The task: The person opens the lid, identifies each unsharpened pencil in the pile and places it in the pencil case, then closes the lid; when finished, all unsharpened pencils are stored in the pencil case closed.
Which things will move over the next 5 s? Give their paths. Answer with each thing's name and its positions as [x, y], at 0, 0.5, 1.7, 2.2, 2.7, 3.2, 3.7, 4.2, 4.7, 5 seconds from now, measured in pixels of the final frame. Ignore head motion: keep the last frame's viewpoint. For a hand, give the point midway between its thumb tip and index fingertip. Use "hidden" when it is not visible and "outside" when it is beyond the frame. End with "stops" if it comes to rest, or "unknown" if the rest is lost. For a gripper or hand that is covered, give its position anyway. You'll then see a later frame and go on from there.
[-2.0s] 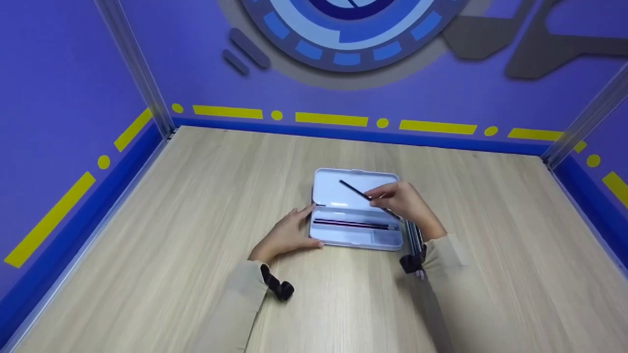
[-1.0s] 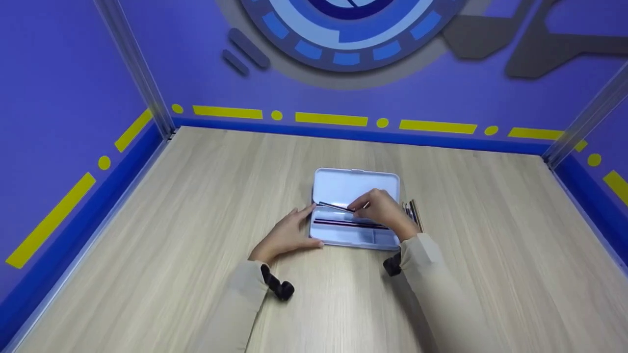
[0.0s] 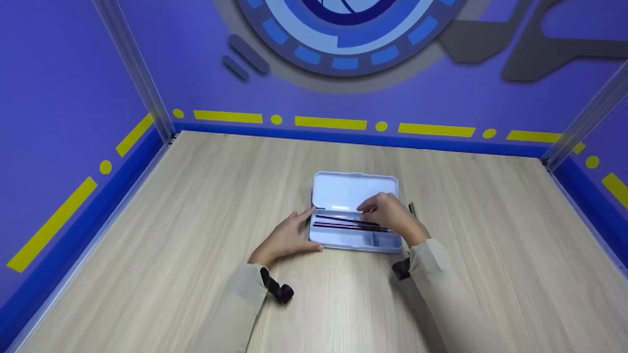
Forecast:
yellow unsharpened pencil: [422, 239] [422, 239] [422, 239] [426, 239] [428, 240] [430, 236] [422, 213] [397, 202] [371, 205] [358, 211]
right hand: [364, 219] [390, 218] [423, 234] [424, 234] [426, 236] [427, 233] [422, 212] [399, 206] [373, 211] [360, 215]

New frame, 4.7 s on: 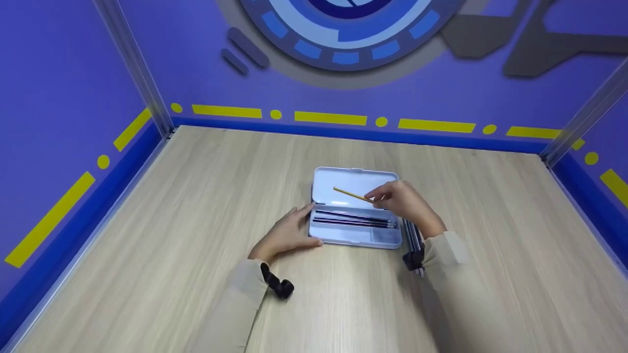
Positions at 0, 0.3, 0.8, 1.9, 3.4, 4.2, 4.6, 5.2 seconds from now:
yellow unsharpened pencil: [371, 201] [358, 206] [355, 212] stops
dark unsharpened pencil: [419, 237] [419, 237] [419, 237] [419, 237] [419, 237] [425, 234] [427, 234] [427, 226]
right hand: [374, 206] [360, 210] [356, 216] [358, 215] [418, 229] [424, 231] [423, 230] [425, 222]

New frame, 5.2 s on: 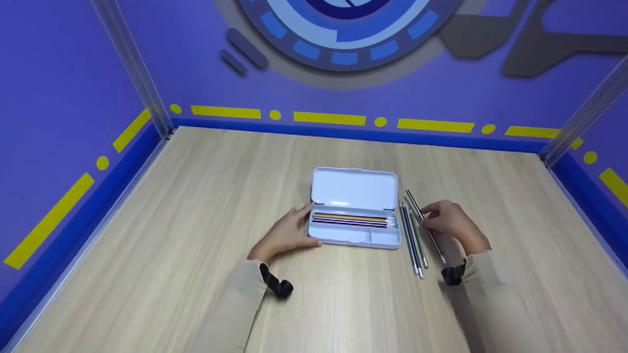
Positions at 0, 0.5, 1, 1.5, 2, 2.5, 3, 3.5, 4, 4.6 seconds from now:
dark unsharpened pencil: [426, 226] [412, 206] [387, 199] [362, 202] [354, 207] [354, 210] stops
right hand: [424, 221] [412, 205] [386, 202] [362, 207] [354, 212] [356, 214] [355, 216] [359, 209] [369, 187] [367, 178]

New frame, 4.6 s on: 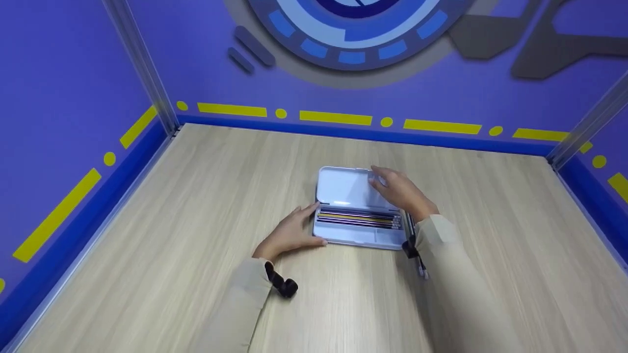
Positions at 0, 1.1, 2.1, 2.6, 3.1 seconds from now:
pale blue hinged pencil case: [359, 207] [360, 212] [360, 224] stops
right hand: [373, 179] [374, 189] [367, 230] [366, 239] [367, 240]

